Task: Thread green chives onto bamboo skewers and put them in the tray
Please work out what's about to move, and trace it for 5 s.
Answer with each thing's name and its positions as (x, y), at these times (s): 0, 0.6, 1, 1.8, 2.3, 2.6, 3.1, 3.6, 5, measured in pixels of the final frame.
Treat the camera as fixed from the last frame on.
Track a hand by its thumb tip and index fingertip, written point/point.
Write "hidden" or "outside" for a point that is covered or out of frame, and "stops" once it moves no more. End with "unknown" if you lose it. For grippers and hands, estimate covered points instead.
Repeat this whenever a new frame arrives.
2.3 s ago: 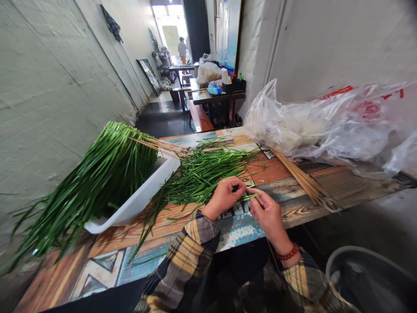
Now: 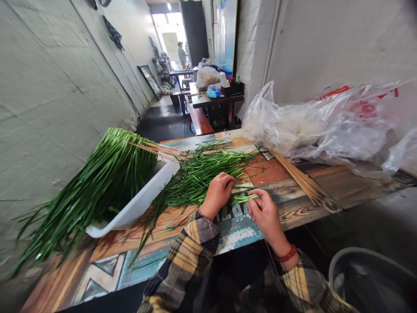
left hand: (232, 182)/(237, 182) (228, 185)/(231, 185) (229, 186)/(233, 186) (234, 184)/(234, 187) (230, 179)/(234, 177) (233, 184)/(233, 187) (240, 187)/(244, 188) (245, 190)/(247, 193) (244, 192)/(247, 196)

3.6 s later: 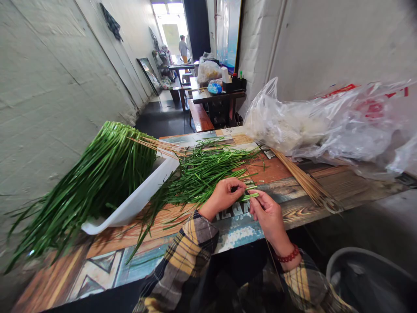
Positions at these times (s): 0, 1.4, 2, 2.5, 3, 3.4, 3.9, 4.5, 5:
left hand: (246, 189)/(248, 192) (245, 190)/(248, 194) (241, 184)/(246, 184) (231, 183)/(232, 183) (235, 184)/(241, 180) (240, 186)/(244, 187) (244, 189)/(245, 192) stops

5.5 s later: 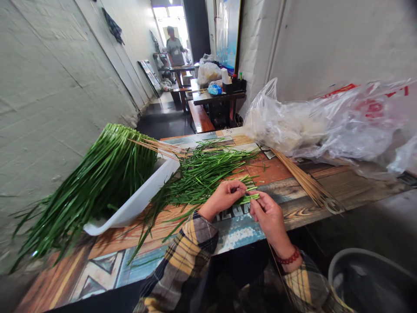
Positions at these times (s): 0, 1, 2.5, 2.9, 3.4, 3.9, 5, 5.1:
left hand: (247, 192)/(247, 196) (249, 194)/(249, 198) (244, 188)/(245, 186) (236, 186)/(237, 185) (239, 188)/(244, 184) (244, 188)/(245, 192) (244, 190)/(248, 193) (245, 191)/(249, 194)
right hand: (251, 199)/(249, 194) (252, 199)/(254, 193) (251, 197)/(251, 205) (250, 198)/(249, 207) (253, 197)/(249, 195) (253, 197)/(249, 194) (253, 197)/(249, 193) (254, 197)/(253, 190)

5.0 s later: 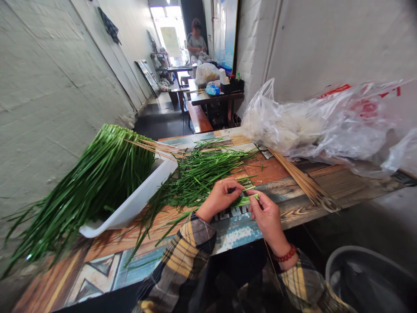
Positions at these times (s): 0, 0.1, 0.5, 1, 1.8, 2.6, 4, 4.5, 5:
left hand: (242, 190)/(246, 193) (242, 191)/(246, 194) (242, 192)/(245, 195) (236, 184)/(241, 185) (237, 187)/(240, 186) (242, 190)/(244, 193) (242, 190)/(245, 192) (242, 191)/(244, 194) (245, 194)/(246, 198)

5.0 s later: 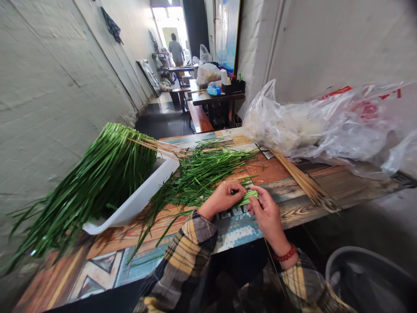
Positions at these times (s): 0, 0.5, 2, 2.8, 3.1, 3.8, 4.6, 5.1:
bamboo skewer: (265, 238) (265, 237) (260, 209) (267, 217) (266, 218) (266, 215) (266, 219) (268, 216)
small bunch of green chives: (246, 198) (246, 196) (236, 187) (231, 190) (239, 186) (236, 179) (244, 183) (235, 191)
left hand: (246, 193)/(247, 198) (248, 195)/(244, 202) (237, 184)/(234, 192) (217, 165)/(219, 166) (242, 182)/(242, 181) (239, 175)/(237, 187) (245, 184)/(242, 188) (208, 168)/(211, 168)
right hand: (252, 197)/(250, 188) (263, 193)/(251, 188) (236, 177)/(237, 184) (245, 176)/(244, 186) (244, 176)/(243, 186) (241, 185)/(240, 194) (243, 183)/(244, 188) (250, 177)/(249, 183)

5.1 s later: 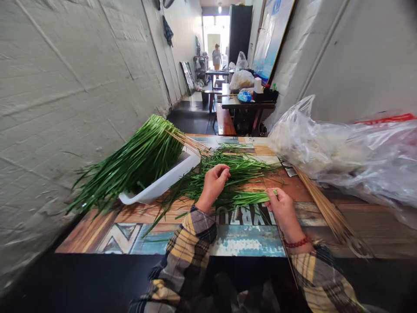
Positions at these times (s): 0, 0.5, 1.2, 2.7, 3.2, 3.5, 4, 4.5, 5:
small bunch of green chives: (249, 198) (247, 200) (255, 197) (255, 200) (256, 200) stops
left hand: (228, 170)/(230, 170) (225, 185)/(230, 186) (252, 175)/(253, 177) (256, 186)/(258, 189) (256, 187)/(258, 189) (255, 187)/(258, 189) (255, 187)/(257, 190) (256, 188)/(258, 192) (255, 191)/(257, 193)
right hand: (268, 188)/(266, 194) (265, 190)/(262, 195) (265, 189)/(261, 194) (264, 193)/(258, 189) (263, 193)/(257, 189) (263, 193)/(257, 190) (263, 192)/(257, 191) (262, 192)/(258, 195) (261, 191)/(260, 189)

